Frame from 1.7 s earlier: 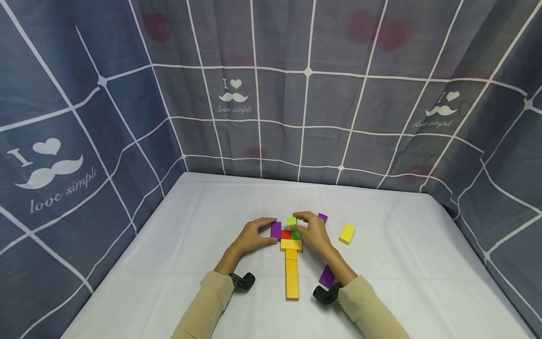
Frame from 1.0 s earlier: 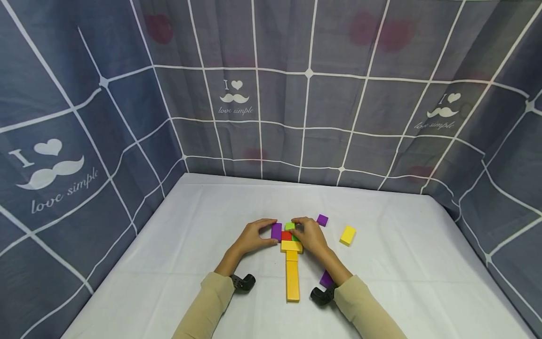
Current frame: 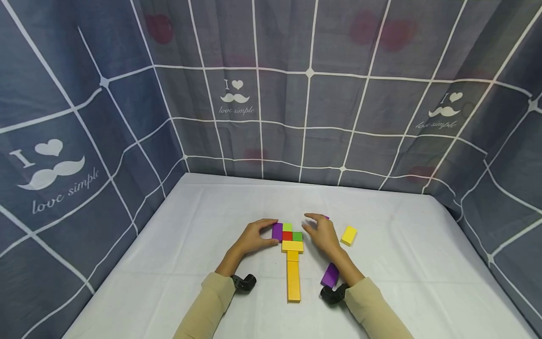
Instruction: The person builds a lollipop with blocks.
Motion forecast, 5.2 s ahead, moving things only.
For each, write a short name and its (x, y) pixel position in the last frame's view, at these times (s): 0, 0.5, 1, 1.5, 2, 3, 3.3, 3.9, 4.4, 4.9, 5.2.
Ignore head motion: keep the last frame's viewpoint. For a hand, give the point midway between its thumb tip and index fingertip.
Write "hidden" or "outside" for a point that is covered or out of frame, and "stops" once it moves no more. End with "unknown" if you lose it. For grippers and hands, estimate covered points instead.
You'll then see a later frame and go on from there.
small purple cube block: (324, 219) (323, 220) (321, 224) (312, 215) (300, 225) (297, 228) stops
purple rectangular block: (330, 276) (330, 276) (330, 276) (330, 276) (330, 276) (330, 276) (330, 276) (330, 276) (330, 276) (330, 276) (329, 264)
right hand: (303, 221) (323, 221) (323, 225) (313, 216) (301, 224) (296, 229) (296, 230) (304, 230) (323, 258) (332, 272) (330, 267)

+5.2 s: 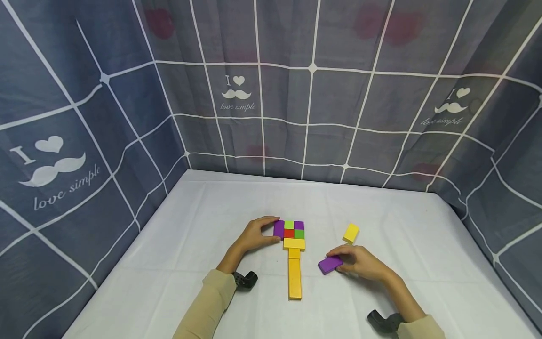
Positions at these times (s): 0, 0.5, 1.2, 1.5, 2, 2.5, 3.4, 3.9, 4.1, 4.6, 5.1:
purple rectangular block: (330, 264) (327, 257) (314, 220) (304, 210) (300, 215) (296, 217) stops
right hand: (332, 265) (329, 261) (314, 222) (304, 211) (300, 215) (296, 218) (295, 219) (308, 218) (323, 217) (353, 228) (352, 236)

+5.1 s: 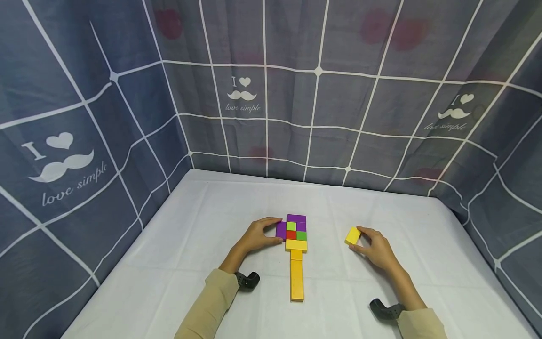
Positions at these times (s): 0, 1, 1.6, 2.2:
yellow rectangular block: (352, 236) (327, 225) (314, 233) (312, 232)
right hand: (355, 239) (327, 229) (313, 235) (311, 235)

